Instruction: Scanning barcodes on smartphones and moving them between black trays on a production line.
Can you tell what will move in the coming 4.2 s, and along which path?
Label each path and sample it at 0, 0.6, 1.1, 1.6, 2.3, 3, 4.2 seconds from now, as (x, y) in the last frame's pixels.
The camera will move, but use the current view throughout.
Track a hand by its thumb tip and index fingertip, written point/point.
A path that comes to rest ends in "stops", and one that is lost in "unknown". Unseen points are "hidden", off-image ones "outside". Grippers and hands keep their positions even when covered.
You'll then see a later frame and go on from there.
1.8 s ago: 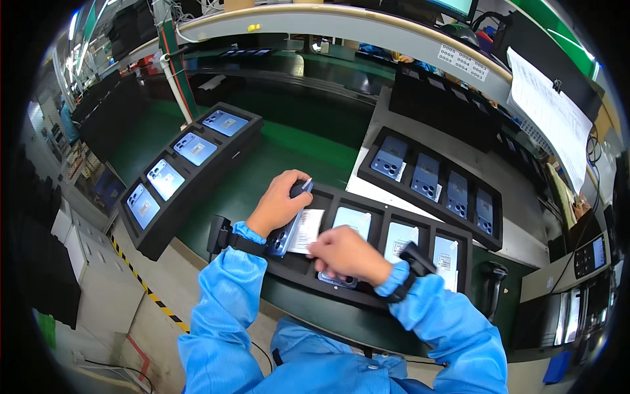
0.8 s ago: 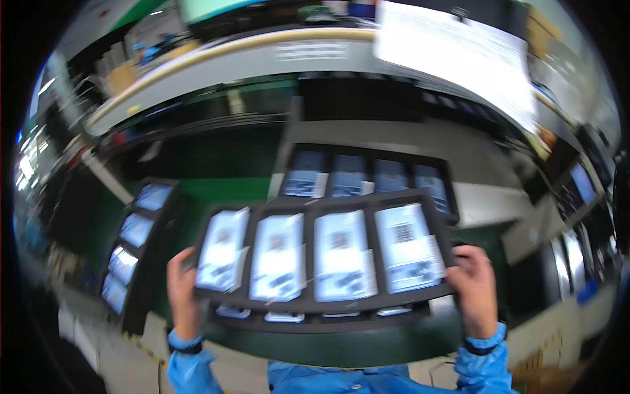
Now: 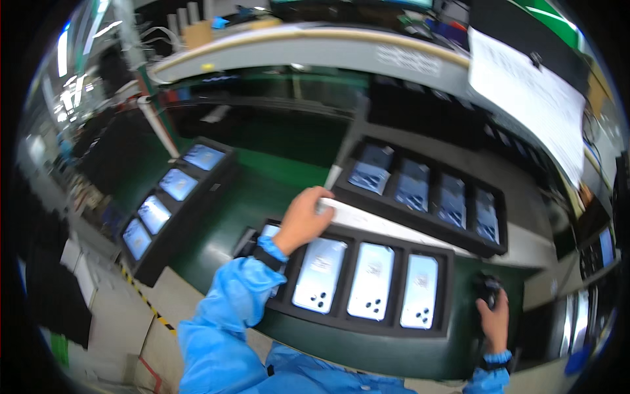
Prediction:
black handheld barcode scanner: (487, 293) (439, 298) (482, 298) (484, 288) (487, 291) (482, 289) (481, 288)
mostly empty black foam tray: hidden hidden hidden (227, 122) (239, 126) (301, 209) (334, 266)
white handwritten paper note: (217, 114) (217, 114) (217, 114) (217, 114) (250, 116) (366, 232) (374, 251)
left hand: (333, 208)/(331, 195) (430, 271)/(434, 259) (331, 196)/(331, 186) (274, 154)/(262, 140) (265, 145)/(251, 139) (335, 293)/(321, 284) (365, 299)/(369, 282)
right hand: (483, 299)/(493, 287) (439, 315)/(435, 308) (483, 303)/(485, 301) (482, 302)/(484, 301) (482, 306)/(484, 304) (474, 291)/(493, 278) (437, 289)/(443, 279)

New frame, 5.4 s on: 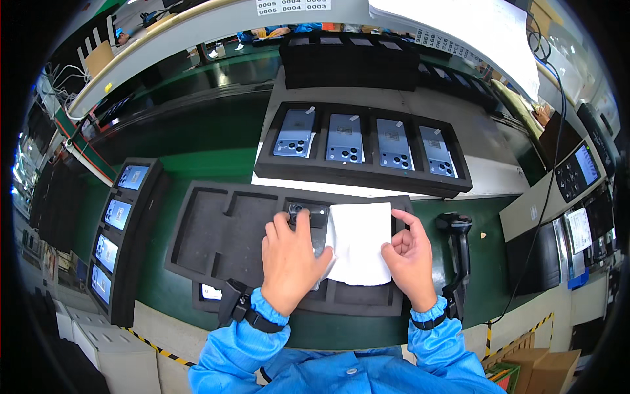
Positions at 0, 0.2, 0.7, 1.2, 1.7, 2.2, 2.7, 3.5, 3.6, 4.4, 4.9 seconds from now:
mostly empty black foam tray: (287, 246) (287, 246) (287, 246) (287, 246) (287, 246) (287, 246) (280, 218) (271, 257) (273, 260) (278, 261) (269, 265)
dark gray smartphone: (305, 241) (301, 243) (284, 244) (292, 246) (297, 245) (291, 253) (302, 244) (285, 266) (288, 267) (249, 254) (298, 262)
white handwritten paper note: (358, 243) (356, 246) (342, 245) (347, 245) (357, 246) (329, 266) (329, 266) (329, 266) (329, 266) (351, 266) (312, 272)
left hand: (319, 249)/(302, 215) (313, 242)/(289, 206) (287, 242)/(268, 211) (295, 247)/(276, 215) (305, 248)/(285, 217) (287, 295)/(278, 276) (280, 304)/(285, 295) (274, 319)/(269, 302) (288, 297)/(275, 271) (223, 243)/(255, 225) (307, 275)/(291, 252)
right hand: (386, 247)/(394, 214) (390, 248)/(393, 218) (396, 251)/(396, 225) (395, 251)/(395, 228) (395, 253)/(395, 230) (399, 243)/(399, 224) (449, 224)/(444, 214) (376, 268)/(394, 218) (378, 272)/(394, 226) (377, 274)/(393, 233) (384, 266)/(395, 225)

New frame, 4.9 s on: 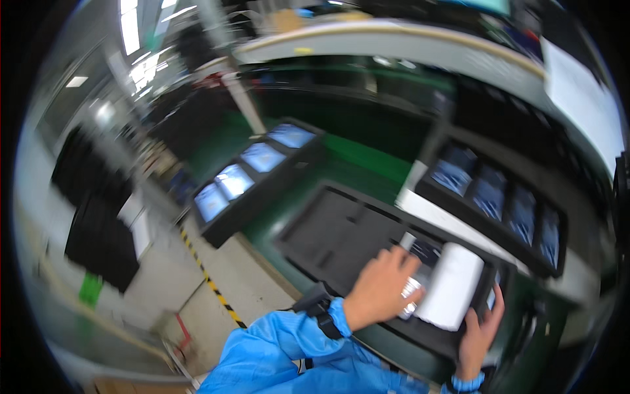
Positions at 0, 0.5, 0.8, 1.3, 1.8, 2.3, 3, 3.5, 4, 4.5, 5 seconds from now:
mostly empty black foam tray: (384, 268) (371, 236) (293, 189) (210, 160) (208, 156) stops
dark gray smartphone: (416, 276) (416, 258) (317, 196) hidden hidden hidden hidden hidden hidden hidden hidden
white handwritten paper note: (451, 286) (451, 286) (342, 209) (199, 148) (207, 152) (213, 155) stops
white barcode label: hidden hidden hidden hidden hidden hidden (538, 349) (537, 277) (479, 223) stops
light blue smartphone: (485, 300) (485, 300) (485, 300) (485, 300) (485, 300) (485, 300) (470, 309) (471, 277) (440, 205) stops
left hand: (414, 291)/(413, 265) (380, 342)/(375, 321) (347, 287)/(321, 247) (191, 169)/(196, 170) (227, 144)/(226, 140) (438, 271)/(453, 256) (477, 294)/(488, 279) (438, 257)/(447, 253) (435, 233)/(433, 213) stops
right hand: (471, 314)/(496, 285) (494, 291)/(510, 262) (386, 257)/(422, 230) (439, 281)/(446, 261) (541, 360)/(558, 352) unknown

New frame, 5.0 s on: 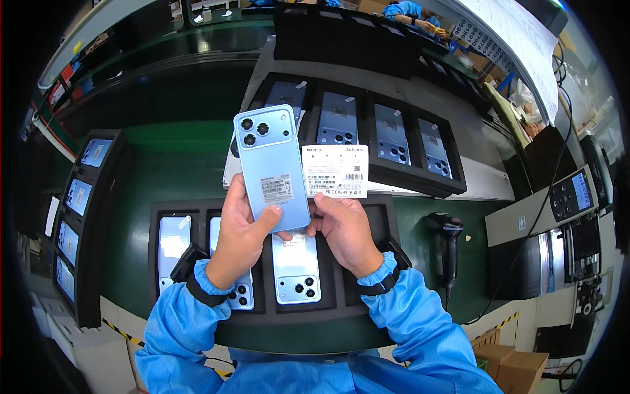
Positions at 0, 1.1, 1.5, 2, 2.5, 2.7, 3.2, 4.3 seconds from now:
black handheld barcode scanner: (447, 235) (447, 235) (447, 235) (443, 239) (366, 269) (324, 265) (407, 248) hidden
white barcode label: (336, 171) (375, 268) (349, 278) stops
light blue smartphone: (273, 169) (292, 187) (352, 238) (370, 259) (369, 253) stops
left hand: (278, 205)/(268, 176) (294, 219)/(289, 185) (320, 213)/(308, 188) (370, 231)/(370, 217) (289, 208)/(294, 198) (295, 209)/(302, 200) (304, 233)/(308, 212) (296, 209)/(288, 203)
right hand: (319, 194)/(300, 191) (371, 280)/(348, 279) (409, 297)/(401, 291) (434, 248)/(436, 245) (370, 273)/(351, 262) (318, 282)/(315, 279) (386, 269)/(389, 249) unknown

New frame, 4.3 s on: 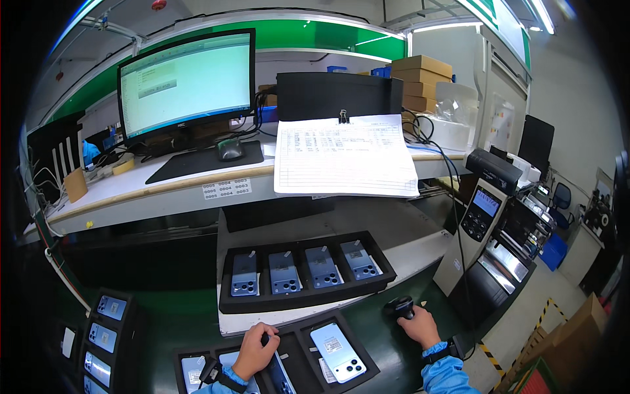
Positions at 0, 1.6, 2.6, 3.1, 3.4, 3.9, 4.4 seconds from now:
black handheld barcode scanner: hidden (403, 316) (403, 316) (403, 316) (403, 316) (383, 315) (255, 385)
light blue smartphone: (280, 369) (278, 367) (288, 372) (286, 368) (298, 371) (285, 369) (285, 369)
white barcode label: hidden (506, 244) (392, 329) (307, 362) hidden hidden hidden
left hand: (277, 338)/(270, 336) (277, 338)/(269, 336) (299, 341)/(288, 331) (296, 335)/(285, 327) (304, 343)/(298, 332) (249, 349)/(244, 344) (247, 347)/(251, 344)

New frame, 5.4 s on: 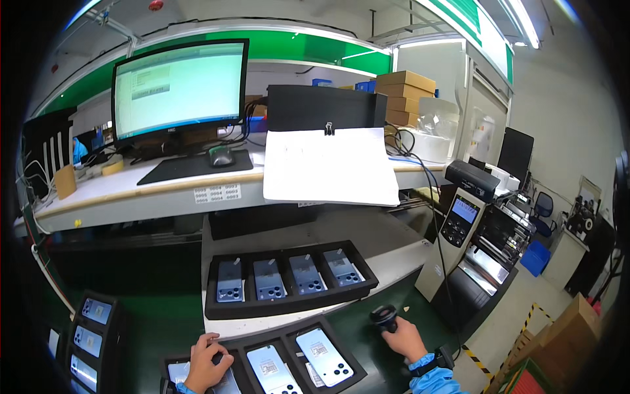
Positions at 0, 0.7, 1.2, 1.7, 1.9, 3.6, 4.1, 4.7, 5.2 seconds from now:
black handheld barcode scanner: (386, 320) (393, 317) (395, 318) (394, 317) (394, 317) (385, 324) (385, 324) (407, 308) (218, 384)
light blue smartphone: (222, 379) (220, 380) (224, 384) (225, 383) (224, 382) (233, 385) (225, 385) (236, 390) (236, 390)
left hand: (233, 359)/(227, 356) (224, 354)/(220, 351) (225, 354)/(222, 352) (224, 354)/(221, 352) (224, 353)/(221, 352) (239, 345)/(235, 345) (231, 349)/(227, 345) (220, 351)/(209, 336) (179, 384)/(172, 372)
right hand: (381, 335)/(387, 328) (390, 329)/(396, 326) (393, 329)/(398, 327) (392, 329)/(398, 327) (391, 329)/(398, 326) (463, 277)/(460, 278) (270, 392)/outside (407, 321)/(416, 306) (230, 390)/(230, 391)

